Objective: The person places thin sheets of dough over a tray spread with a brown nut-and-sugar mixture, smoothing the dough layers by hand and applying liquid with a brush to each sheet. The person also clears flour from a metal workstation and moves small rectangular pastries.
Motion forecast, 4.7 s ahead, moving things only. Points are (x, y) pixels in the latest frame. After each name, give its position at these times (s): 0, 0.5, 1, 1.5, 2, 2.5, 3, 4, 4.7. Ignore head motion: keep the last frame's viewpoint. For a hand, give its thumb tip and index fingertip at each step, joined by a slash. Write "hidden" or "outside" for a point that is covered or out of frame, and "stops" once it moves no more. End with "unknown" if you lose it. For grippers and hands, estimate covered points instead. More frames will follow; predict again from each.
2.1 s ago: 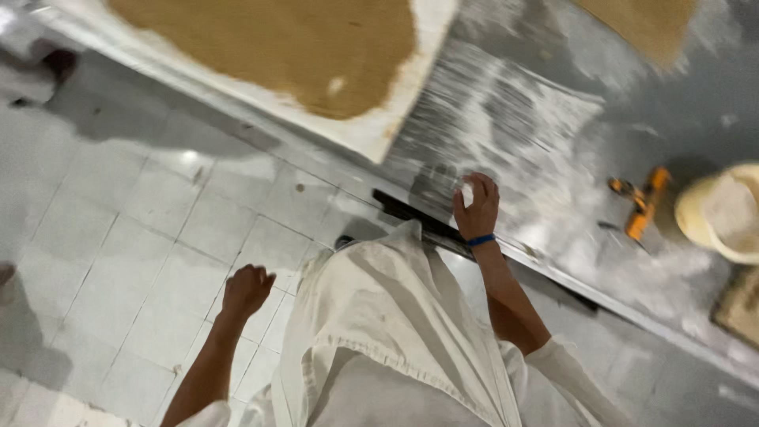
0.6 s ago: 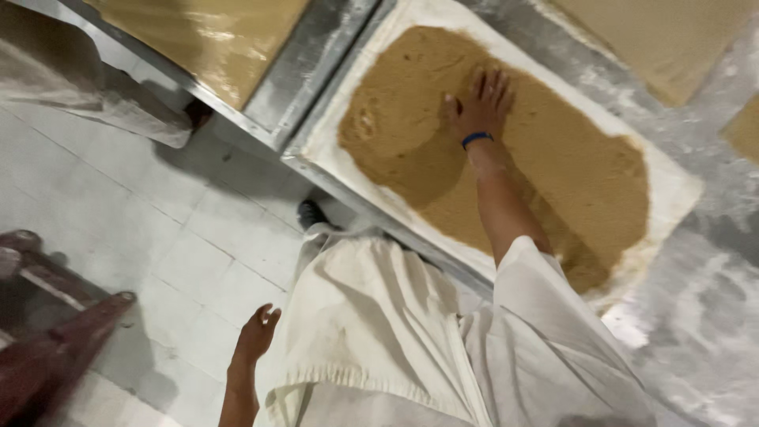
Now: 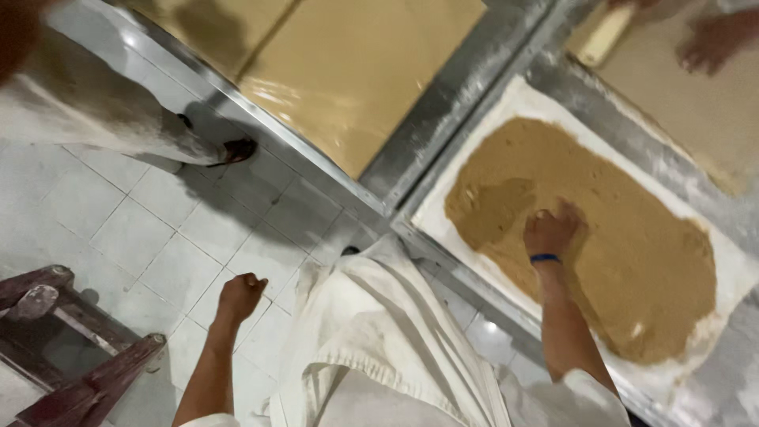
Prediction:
thin dough sheet: hidden hidden outside outside outside outside outside (385, 275) outside
left hand: (265, 283)/(255, 290) (257, 264)/(250, 250) (261, 242)/(249, 237) (262, 236)/(253, 235) (213, 202)/(205, 195) outside outside (226, 232)/(252, 207) (589, 382)/(609, 343)
right hand: (528, 213)/(541, 202) (416, 83)/(421, 61) outside outside outside outside outside (497, 377)/(481, 316) outside

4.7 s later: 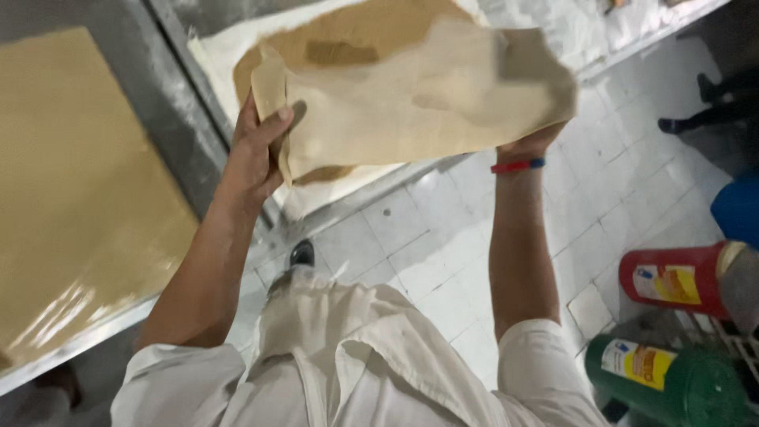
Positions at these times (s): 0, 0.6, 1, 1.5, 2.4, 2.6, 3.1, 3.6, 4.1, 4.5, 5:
thin dough sheet: (409, 101) (351, 73) (363, 76) (375, 71) (383, 90) (385, 85) (367, 44) outside outside outside outside
left hand: (288, 111)/(278, 72) (338, 161)/(322, 153) (333, 162)/(302, 156) (354, 66)/(326, 50) (354, 188)/(337, 195) (353, 173)/(347, 175) (336, 96)/(328, 92) outside outside outside outside
right hand: (566, 82)/(538, 52) (419, 53)/(415, 49) (422, 83)/(411, 65) (424, 88)/(418, 62) (456, 79)/(461, 67) (453, 75)/(451, 73) (431, 38)/(413, 37) outside outside outside outside

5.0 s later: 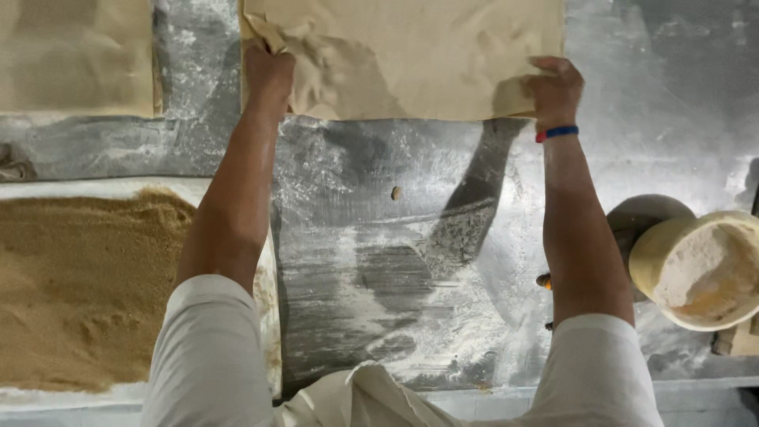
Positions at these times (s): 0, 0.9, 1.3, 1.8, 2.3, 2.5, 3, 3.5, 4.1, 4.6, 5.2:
thin dough sheet: (403, 53) (522, 31) stops
left hand: (290, 57)/(283, 40) (294, 318)/(292, 313) (209, 388)/(182, 368) outside outside outside outside outside outside outside outside
right hand: (530, 81)/(536, 68) (399, 268)/(390, 256) (268, 330)/(261, 304) (178, 341)/(184, 324) outside outside outside outside outside outside outside

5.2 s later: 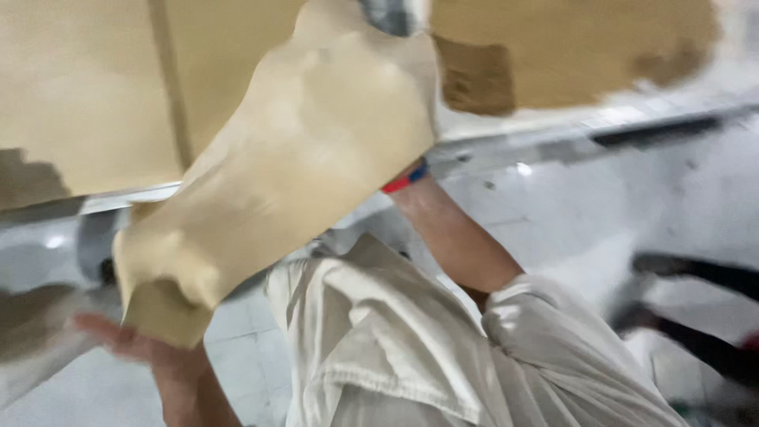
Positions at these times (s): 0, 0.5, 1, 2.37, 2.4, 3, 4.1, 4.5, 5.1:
thin dough sheet: (296, 160) (575, 209) (639, 139) (611, 145) (612, 148) (657, 140) outside outside outside
left hand: (89, 321)/(135, 247) (513, 115)/(551, 130) (627, 136)/(613, 143) (698, 152)/(695, 123) (698, 151)/(694, 123) (647, 141)/(632, 137) outside outside outside
right hand: (373, 98)/(345, 98) outside outside (727, 175)/(738, 148) (727, 176)/(737, 149) (699, 130)/(690, 117) outside outside outside

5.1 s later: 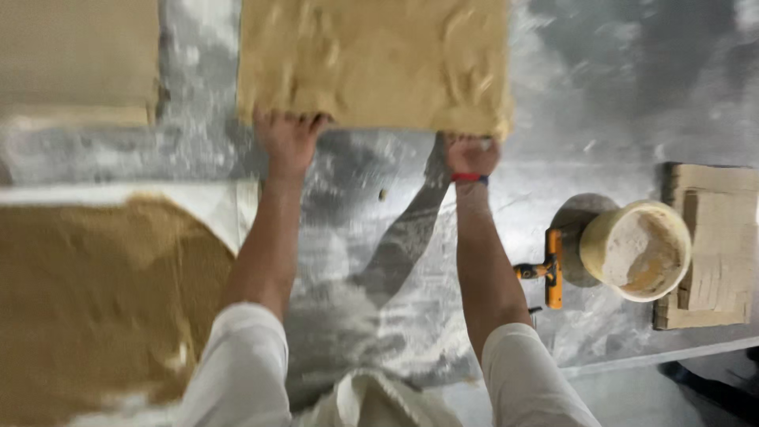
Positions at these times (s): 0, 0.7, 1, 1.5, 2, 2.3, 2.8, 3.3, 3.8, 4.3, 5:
thin dough sheet: (374, 59) (371, 71) (375, 74) (379, 61) (416, 57) (389, 62) (368, 59) (463, 15) stops
left hand: (265, 104)/(292, 90) (316, 91)/(287, 89) (336, 88)/(318, 86) (289, 104)/(278, 98) (288, 72)/(280, 72) (318, 95)/(305, 70) (363, 208)/(358, 179) (343, 316)/(325, 290) (279, 421)/(255, 397) outside outside
right hand: (499, 125)/(480, 105) (494, 93)/(483, 85) (498, 97)/(490, 88) (478, 104)/(485, 90) (464, 113)/(465, 90) (439, 109)/(438, 85) (509, 117)/(508, 91) (421, 231)/(421, 210) (408, 285)/(403, 257) (206, 340)/(214, 304) (62, 374)/(72, 353)

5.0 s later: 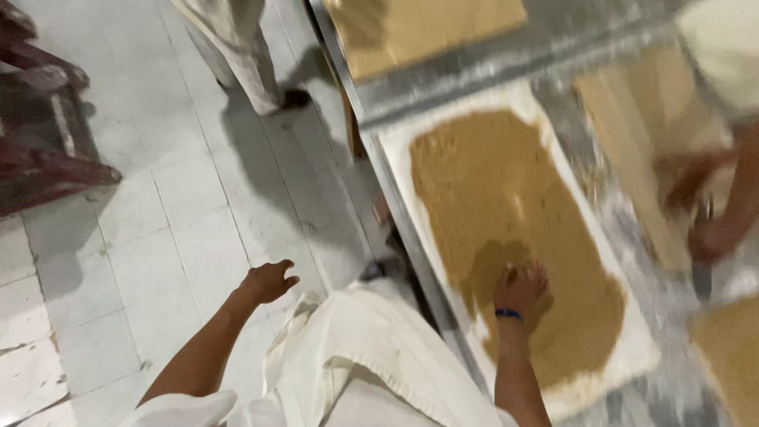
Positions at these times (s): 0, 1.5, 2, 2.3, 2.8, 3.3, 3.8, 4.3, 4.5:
thin dough sheet: (421, 30) (421, 30) (436, 8) outside outside outside (411, 208) (558, 252) (538, 231)
left hand: (298, 277)/(290, 266) (268, 114)/(266, 104) (323, 19)/(323, 10) outside outside outside (385, 78)/(396, 112) (560, 120)/(553, 146) (471, 142)/(457, 138)
right hand: (505, 264)/(513, 262) (552, 28)/(567, 19) (550, 0)/outside outside outside outside (523, 241)/(523, 237) (600, 382)/(600, 378) (507, 343)/(506, 340)

